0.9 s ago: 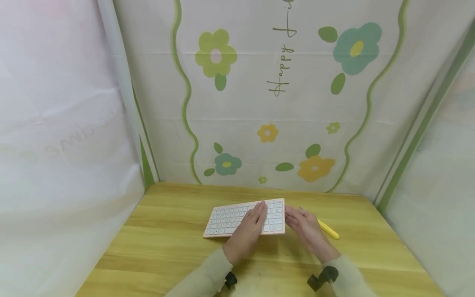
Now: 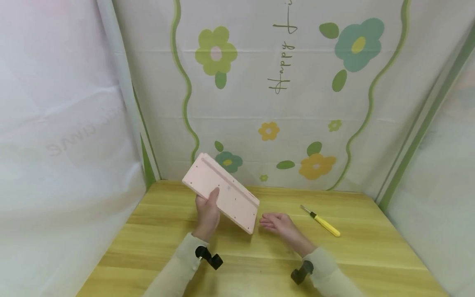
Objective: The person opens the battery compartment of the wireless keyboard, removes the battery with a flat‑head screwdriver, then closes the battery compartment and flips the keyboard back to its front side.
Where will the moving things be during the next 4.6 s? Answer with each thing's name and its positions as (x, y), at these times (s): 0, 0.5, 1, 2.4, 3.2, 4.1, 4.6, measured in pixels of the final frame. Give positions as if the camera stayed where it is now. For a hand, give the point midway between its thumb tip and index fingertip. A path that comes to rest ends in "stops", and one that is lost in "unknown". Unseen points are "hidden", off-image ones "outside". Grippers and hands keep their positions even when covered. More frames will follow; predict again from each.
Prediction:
pink wireless keyboard with white keys: (222, 193) (233, 202) (248, 207) (250, 224) stops
small pink battery cover: (253, 200) (266, 202) (277, 191) (276, 211) stops
left hand: (215, 184) (215, 194) (212, 209) (214, 228) (216, 223) unknown
right hand: (265, 217) (271, 217) (287, 205) (286, 225) (276, 216) stops

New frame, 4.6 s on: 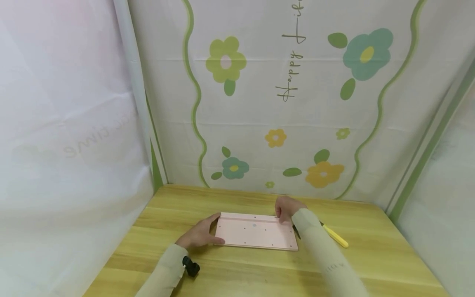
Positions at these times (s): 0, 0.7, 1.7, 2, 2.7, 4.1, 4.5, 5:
yellow-handled flat-head screwdriver: (329, 231) (329, 231) (329, 231) (329, 231) (329, 231) (329, 230) (330, 227) (318, 220)
right hand: (282, 223) (282, 221) (285, 214) (284, 215) (313, 214) (328, 233) (328, 231) (318, 225)

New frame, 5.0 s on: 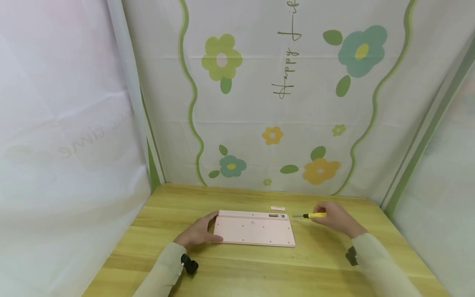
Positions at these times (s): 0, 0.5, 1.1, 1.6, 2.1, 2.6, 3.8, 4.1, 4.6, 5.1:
yellow-handled flat-head screwdriver: (315, 215) (297, 209) (293, 206) (289, 205) (292, 205) (298, 208) (323, 215) (326, 217) (323, 223) (324, 224)
right hand: (315, 221) (298, 214) (294, 212) (291, 210) (292, 211) (299, 214) (322, 219) (327, 221) (324, 226) (324, 226)

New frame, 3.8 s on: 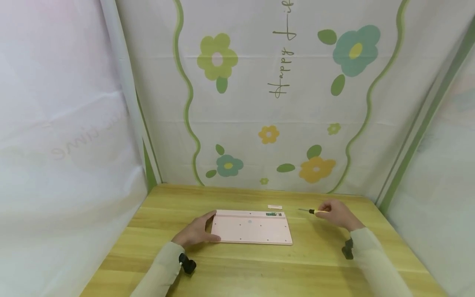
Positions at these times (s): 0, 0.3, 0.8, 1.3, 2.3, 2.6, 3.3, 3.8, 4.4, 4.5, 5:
small green battery: (271, 214) (271, 214) (271, 214) (271, 214) (271, 214) (272, 214) (271, 207) (258, 200) stops
right hand: (319, 217) (323, 219) (320, 224) (320, 224) (278, 217) (276, 219) (275, 210) (261, 201) (261, 205) (261, 206) (268, 203)

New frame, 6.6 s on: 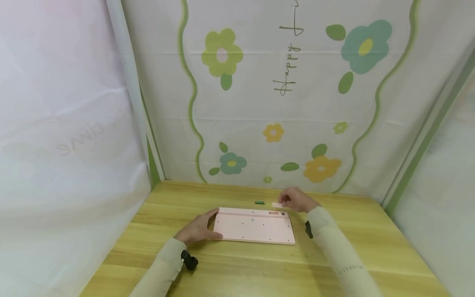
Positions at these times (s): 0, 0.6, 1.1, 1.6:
right hand: (282, 206) (280, 212) (279, 214) (277, 216)

